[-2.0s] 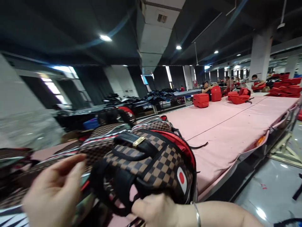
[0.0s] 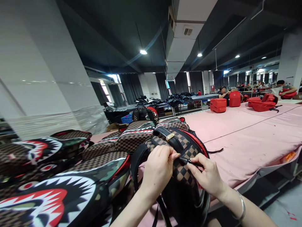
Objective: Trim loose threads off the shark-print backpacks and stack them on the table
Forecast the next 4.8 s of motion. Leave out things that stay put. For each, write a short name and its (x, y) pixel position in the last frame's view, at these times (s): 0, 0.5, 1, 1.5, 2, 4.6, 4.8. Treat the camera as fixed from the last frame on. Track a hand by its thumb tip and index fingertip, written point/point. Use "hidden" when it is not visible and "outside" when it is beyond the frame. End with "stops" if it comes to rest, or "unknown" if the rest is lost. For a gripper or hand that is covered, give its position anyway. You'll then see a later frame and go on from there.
checkered shark-print backpack: (178, 177) (174, 174) (170, 171) (166, 175) (166, 174) (196, 220) (196, 224)
thread snips with red ribbon: (187, 161) (196, 184) (203, 129) (176, 145) (176, 143) (198, 222) (196, 212)
right hand: (190, 166)/(191, 166) (190, 188)/(192, 172) (198, 130)/(200, 131) (177, 148)/(178, 143) (174, 144)/(177, 144) (197, 221)/outside (195, 214)/(195, 220)

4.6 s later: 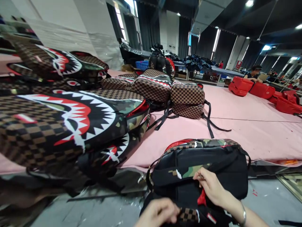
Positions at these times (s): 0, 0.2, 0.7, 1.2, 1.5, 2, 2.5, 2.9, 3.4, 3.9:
checkered shark-print backpack: (198, 177) (198, 180) (195, 183) (198, 183) (198, 183) (200, 186) stops
thread snips with red ribbon: (200, 178) (201, 171) (190, 150) (184, 146) (182, 142) (182, 151) (180, 153) (180, 151) (179, 152) (177, 153)
left hand: (173, 198)/(175, 211) (163, 166)/(165, 167) (174, 151)/(176, 152) (174, 152)/(175, 155) (172, 155)/(172, 159) (171, 157)/(170, 159) (171, 157)/(168, 159) (168, 154)/(165, 157) (172, 159)/(170, 158) (170, 159)/(170, 159)
right hand: (199, 178)/(196, 182) (200, 172)/(199, 177) (188, 150)/(186, 147) (184, 146)/(184, 146) (181, 145)/(183, 145) (185, 149)/(185, 149) (185, 151)/(184, 151) (185, 150)/(185, 150) (183, 151)/(183, 151) (182, 151)/(182, 152)

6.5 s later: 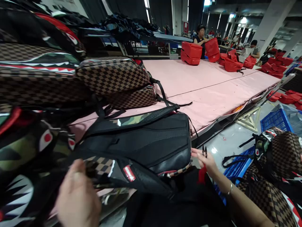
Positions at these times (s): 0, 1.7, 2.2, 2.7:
checkered shark-print backpack: (139, 146) (120, 173) (121, 172) (115, 175)
thread snips with red ribbon: (204, 153) (182, 152) (175, 145) (168, 154)
left hand: (83, 171)/(74, 165) (125, 221)/(126, 213) (125, 219)/(126, 209) unknown
right hand: (197, 153)/(191, 150) (182, 153)/(173, 148) (173, 145)/(169, 148) (164, 156)/(163, 157)

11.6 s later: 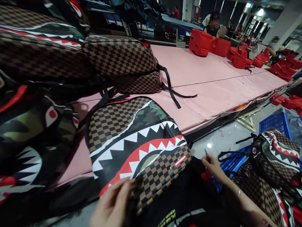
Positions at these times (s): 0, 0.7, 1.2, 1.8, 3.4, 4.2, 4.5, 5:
checkered shark-print backpack: (137, 148) (140, 150) (138, 150) (139, 154) (139, 143) (140, 153) (140, 153) (137, 154)
thread snips with red ribbon: (207, 155) (193, 165) (194, 162) (188, 174) (202, 151) (191, 153) (188, 156) (181, 160)
left hand: (128, 186)/(128, 179) (188, 152)/(185, 156) (190, 150)/(187, 154) (167, 162)/(167, 167) (195, 187)/(199, 178) (173, 165)/(172, 166) (172, 163)/(173, 167) (167, 165)/(167, 167)
right hand: (202, 158)/(204, 159) (194, 170)/(196, 168) (191, 164)/(193, 164) (191, 176)/(187, 182) (203, 154)/(201, 150) (196, 153)/(193, 153) (193, 156)/(190, 154) (186, 159)/(185, 161)

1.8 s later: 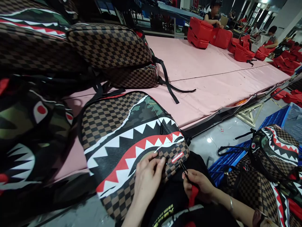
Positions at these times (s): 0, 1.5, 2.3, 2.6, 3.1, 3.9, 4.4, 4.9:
checkered shark-print backpack: (132, 151) (133, 140) (134, 151) (134, 150) (131, 151) stops
thread snips with red ribbon: (185, 171) (200, 148) (189, 149) (185, 152) (178, 156) (194, 144) (192, 143) (187, 146)
left hand: (163, 159)/(164, 163) (192, 184)/(196, 175) (169, 162)/(169, 163) (169, 160)/(170, 163) (163, 162)/(164, 164) (171, 155)/(173, 158) stops
right hand: (188, 173)/(184, 179) (200, 150)/(199, 146) (193, 150)/(190, 149) (190, 152)/(187, 151) (183, 156)/(182, 157) (191, 149)/(193, 148) (190, 148)/(191, 147) (184, 153)/(185, 151)

